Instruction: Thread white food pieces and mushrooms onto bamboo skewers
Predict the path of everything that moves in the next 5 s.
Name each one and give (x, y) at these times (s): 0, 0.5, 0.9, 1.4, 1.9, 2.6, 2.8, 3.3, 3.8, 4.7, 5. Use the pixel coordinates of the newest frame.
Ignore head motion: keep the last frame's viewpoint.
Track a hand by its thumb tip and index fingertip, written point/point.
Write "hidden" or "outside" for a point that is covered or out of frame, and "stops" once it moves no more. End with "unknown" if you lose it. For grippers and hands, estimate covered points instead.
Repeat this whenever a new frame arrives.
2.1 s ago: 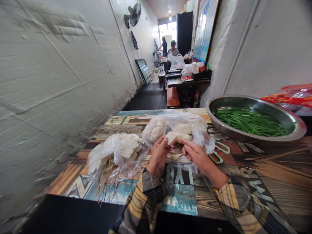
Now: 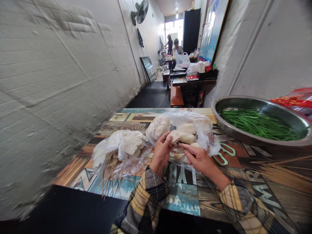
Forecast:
flat white food slice: (175, 136) (174, 136) (174, 136) (177, 137) (180, 138) stops
left hand: (173, 136)/(173, 132) (173, 136)/(173, 133) (174, 136)/(173, 133) (176, 137)/(175, 134) (179, 139)/(179, 135) stops
right hand: (184, 151)/(178, 145) (185, 151)/(178, 145) (185, 151)/(177, 145) (185, 150)/(181, 151) (185, 147)/(183, 152) (184, 147)/(184, 154) (183, 147)/(181, 152) (184, 147)/(182, 153) (185, 146)/(185, 154) (184, 148)/(182, 152) (184, 146)/(185, 154)

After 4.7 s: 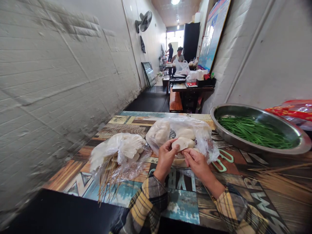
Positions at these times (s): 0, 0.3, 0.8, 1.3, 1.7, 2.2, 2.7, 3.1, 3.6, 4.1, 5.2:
flat white food slice: (181, 144) (182, 143) (176, 142) (177, 143) (183, 145) (188, 139) (188, 141) (196, 136) (202, 133) (202, 132) (188, 142)
bamboo skewer: (194, 164) (195, 164) (192, 163) (190, 164) (193, 165) (203, 160) (200, 160) (207, 157) (212, 156) (212, 155) (199, 160)
left hand: (180, 145)/(179, 140) (181, 145)/(179, 139) (171, 140)/(173, 138) (172, 141)/(175, 143) (176, 142)/(179, 144) (184, 162)/(182, 158) (177, 142)/(178, 143) (173, 141)/(172, 141) (175, 148)/(179, 144) (198, 151)/(198, 149) (178, 142)/(174, 135)
right hand: (184, 153)/(182, 157) (185, 151)/(185, 160) (182, 155)/(181, 159) (182, 156)/(180, 161) (183, 154)/(183, 159) (193, 146)/(192, 151) (191, 148)/(190, 153) (199, 143)/(197, 147) (204, 140)/(201, 144) (205, 140)/(201, 144) (192, 149)/(190, 154)

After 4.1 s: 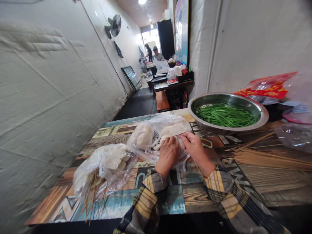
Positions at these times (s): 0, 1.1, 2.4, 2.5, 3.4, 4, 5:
flat white food slice: (177, 129) (166, 142) (169, 152) (169, 152) (169, 152) (168, 150) (165, 150)
bamboo skewer: (188, 149) (178, 156) (184, 164) (183, 164) (184, 164) (182, 162) (180, 162)
left hand: (180, 147)/(180, 145) (156, 144)/(154, 138) (155, 141)/(154, 137) (155, 141)/(155, 137) (159, 143)/(161, 140) (159, 144)/(159, 138) (156, 142)/(157, 138)
right hand: (180, 136)/(179, 141) (170, 148)/(171, 153) (173, 158)/(174, 162) (173, 157)/(174, 162) (173, 156)/(176, 164) (172, 155)/(175, 162) (172, 157)/(170, 160)

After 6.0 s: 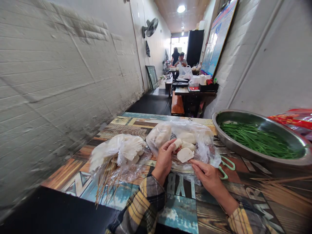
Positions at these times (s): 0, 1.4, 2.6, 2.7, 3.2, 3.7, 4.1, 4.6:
flat white food slice: (185, 155) (186, 154) (186, 155) (184, 153) (185, 155) (193, 148) stops
bamboo skewer: (200, 172) (200, 172) (201, 173) (200, 173) (200, 173) (205, 168) stops
left hand: (177, 143)/(178, 140) (179, 144)/(179, 141) (183, 145)/(185, 143) (181, 144)/(182, 142) (181, 144)/(182, 143) (177, 148)/(179, 147) (175, 152)/(175, 153) (175, 142)/(176, 142)
right hand: (193, 165)/(188, 163) (192, 165)/(186, 162) (190, 161)/(189, 167) (189, 162)/(188, 167) (190, 163)/(185, 164) (198, 158)/(194, 157) stops

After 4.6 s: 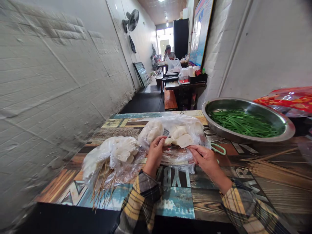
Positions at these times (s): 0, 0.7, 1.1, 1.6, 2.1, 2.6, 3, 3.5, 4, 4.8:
flat white food slice: (184, 140) (179, 151) (178, 152) (178, 151) (177, 152) (178, 151) (178, 151) (180, 149) (174, 149) (179, 146)
bamboo skewer: (197, 158) (194, 166) (193, 167) (193, 167) (193, 166) (193, 166) (193, 166) (194, 164) (190, 162) (194, 163)
small white food piece: (168, 142) (163, 137) (163, 137) (167, 137) (168, 138) (168, 138) (169, 139) (169, 137) (164, 137) (163, 165)
left hand: (166, 138)/(168, 138) (161, 137)/(161, 135) (162, 137)/(162, 134) (165, 139)/(166, 136) (166, 140)/(166, 138) (166, 140)/(166, 140) (167, 140)/(167, 141) (164, 137)/(170, 139) (163, 139)/(165, 140) (162, 164)/(164, 160)
right hand: (191, 150)/(186, 149) (185, 159)/(182, 161) (185, 158)/(181, 161) (184, 158)/(182, 161) (183, 158)/(182, 163) (184, 158)/(184, 162) (184, 157)/(185, 164) (185, 154)/(183, 159) (184, 159)/(182, 159) (189, 160)/(186, 155)

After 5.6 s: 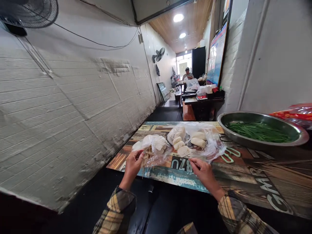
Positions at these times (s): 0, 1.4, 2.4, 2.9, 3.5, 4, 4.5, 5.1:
flat white food slice: (184, 151) hidden (192, 153) stops
left hand: (145, 153)/(144, 151) (151, 145)/(153, 145) (153, 151)/(154, 151) (154, 151)/(155, 151) (155, 151)/(158, 151) (156, 152)/(158, 152) (156, 152)/(157, 152) (155, 150)/(155, 151)

